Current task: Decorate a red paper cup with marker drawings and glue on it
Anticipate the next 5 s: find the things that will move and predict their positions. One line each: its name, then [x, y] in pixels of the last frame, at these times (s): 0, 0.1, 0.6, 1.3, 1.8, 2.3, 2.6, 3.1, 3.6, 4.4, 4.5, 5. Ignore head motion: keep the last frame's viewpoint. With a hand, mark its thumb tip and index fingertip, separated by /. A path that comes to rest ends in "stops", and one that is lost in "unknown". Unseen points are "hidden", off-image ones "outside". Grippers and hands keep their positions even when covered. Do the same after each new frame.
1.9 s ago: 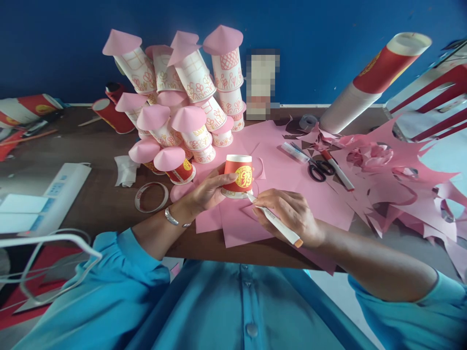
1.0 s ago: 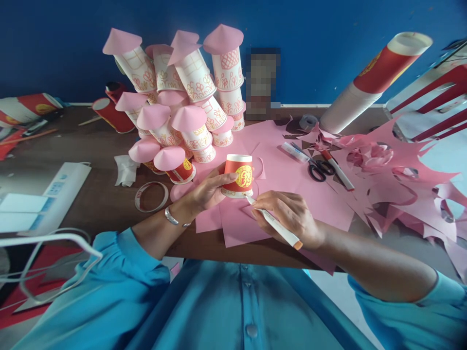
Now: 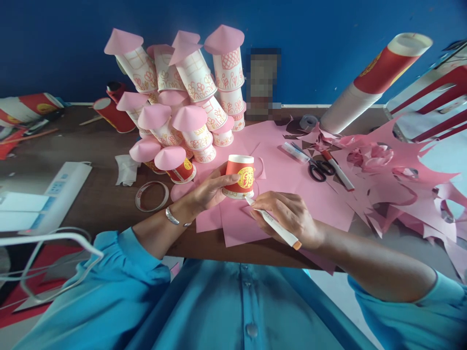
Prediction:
left hand: [241, 176]/[240, 179] [239, 178]/[240, 176] [240, 180]/[243, 177] [239, 176]/[243, 172] [231, 167]/[233, 170] [236, 169]/[242, 166] [238, 171]/[247, 168] [241, 173]/[241, 173] [241, 175]/[240, 175] stops
right hand: [253, 208]/[250, 211] [252, 210]/[251, 213] [249, 212]/[250, 213] [253, 210]/[251, 212] [250, 217]/[246, 211] [248, 220]/[245, 213] [247, 221]/[245, 215] [253, 212]/[249, 212] stops

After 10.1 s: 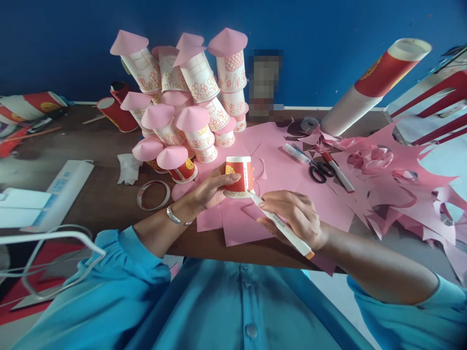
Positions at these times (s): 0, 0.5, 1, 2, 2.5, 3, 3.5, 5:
white marker with orange end: [282, 226] [279, 217] [278, 224] [278, 224] [278, 224] [277, 225] [279, 226] [268, 165]
right hand: [256, 217]/[255, 208] [258, 209]/[255, 199] [256, 212]/[252, 209] [255, 211]/[251, 209] [256, 211]/[253, 209] [255, 211]/[251, 209] [257, 214]/[253, 210] [261, 181]/[256, 157]

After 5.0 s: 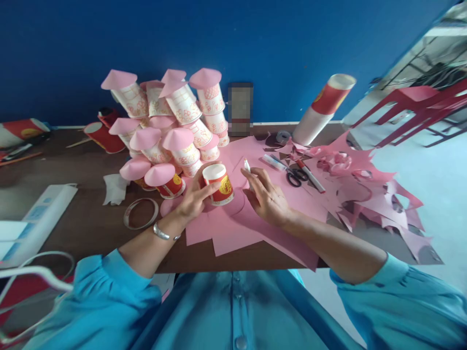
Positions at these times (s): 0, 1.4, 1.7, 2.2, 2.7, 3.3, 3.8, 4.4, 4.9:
red paper cup with yellow logo: [218, 185] [208, 168] [228, 185] [239, 186] stops
white marker with orange end: [250, 175] [265, 163] [263, 170] [263, 167] [264, 167] [264, 164] hidden hidden [258, 162]
left hand: [220, 182]/[220, 167] [216, 174]/[201, 148] [234, 190]/[231, 166] [212, 177]/[218, 180] [248, 152]/[242, 145] [244, 151]/[238, 151] [249, 160]/[245, 158] [245, 155]/[240, 154] [245, 154]/[239, 155]
right hand: [246, 190]/[239, 169] [263, 167]/[257, 160] [260, 170]/[254, 167] [261, 167]/[256, 163] [261, 166]/[254, 162] [262, 166]/[255, 162] [254, 129]/[244, 122] [256, 153]/[255, 145] [255, 158]/[248, 155]

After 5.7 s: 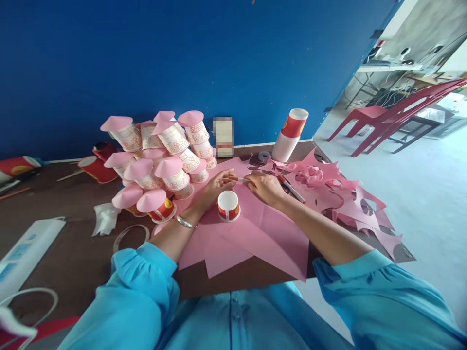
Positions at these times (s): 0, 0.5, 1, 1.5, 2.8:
white and blue glue stick: [256, 179] [256, 179] [236, 179] [238, 178] [234, 175]
left hand: [237, 183]/[234, 173] [232, 179]/[229, 175] [234, 180]/[231, 175] [234, 178]/[232, 178] [230, 174]/[226, 179]
right hand: [245, 182]/[243, 184] [254, 177]/[256, 177] [234, 181]/[231, 176] [238, 182]/[232, 177] [238, 172]/[239, 176]

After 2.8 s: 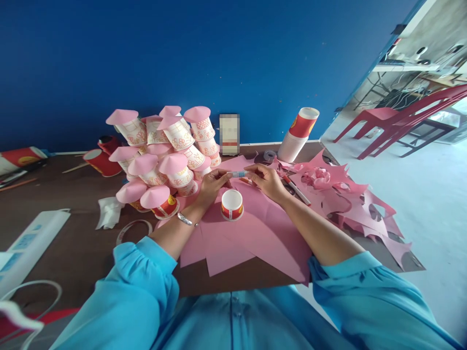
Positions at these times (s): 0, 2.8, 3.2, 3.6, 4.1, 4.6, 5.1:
right hand: [243, 171]/[243, 174] [240, 178]/[239, 178] [240, 179]/[240, 176] [258, 161]/[256, 160] [240, 186]/[242, 178] [245, 169]/[246, 178] [242, 173]/[245, 173]

